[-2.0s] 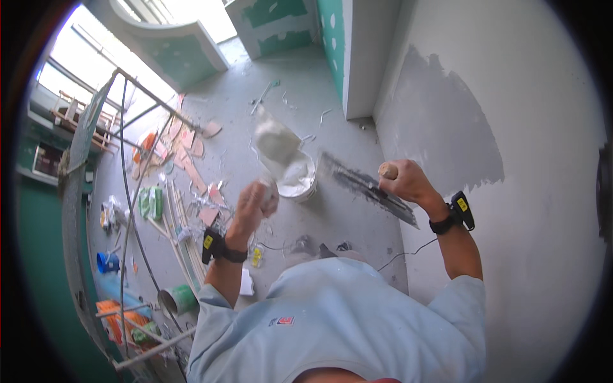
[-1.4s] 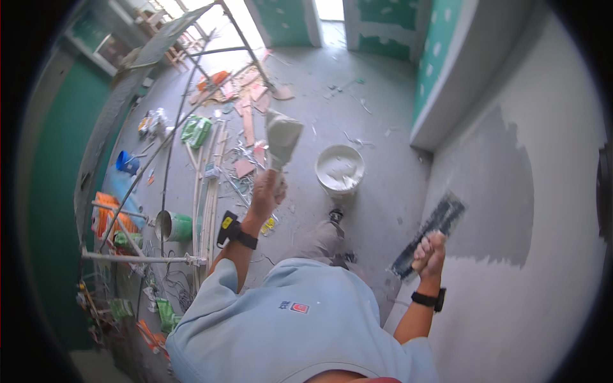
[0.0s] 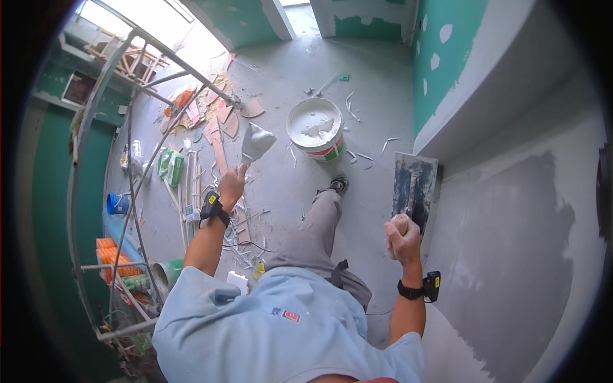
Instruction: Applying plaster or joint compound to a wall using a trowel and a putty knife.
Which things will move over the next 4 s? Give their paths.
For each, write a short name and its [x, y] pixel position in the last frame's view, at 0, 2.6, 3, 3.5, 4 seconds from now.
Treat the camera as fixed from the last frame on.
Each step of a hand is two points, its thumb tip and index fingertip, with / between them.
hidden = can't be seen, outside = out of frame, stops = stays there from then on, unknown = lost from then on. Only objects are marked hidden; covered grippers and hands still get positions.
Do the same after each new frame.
putty knife: [254, 148] [384, 201] [379, 150] [329, 160] [353, 146]
rectangular steel plastering trowel: [413, 199] [396, 296] [404, 318] [377, 322] [385, 318]
left hand: [243, 156]/[242, 165] [324, 147]/[367, 134] [344, 162]/[350, 155] [312, 182]/[314, 180] [336, 175]/[343, 167]
right hand: [388, 223]/[393, 230] [372, 292]/[405, 210] [409, 314]/[416, 292] [382, 316]/[391, 314] [378, 313]/[386, 312]

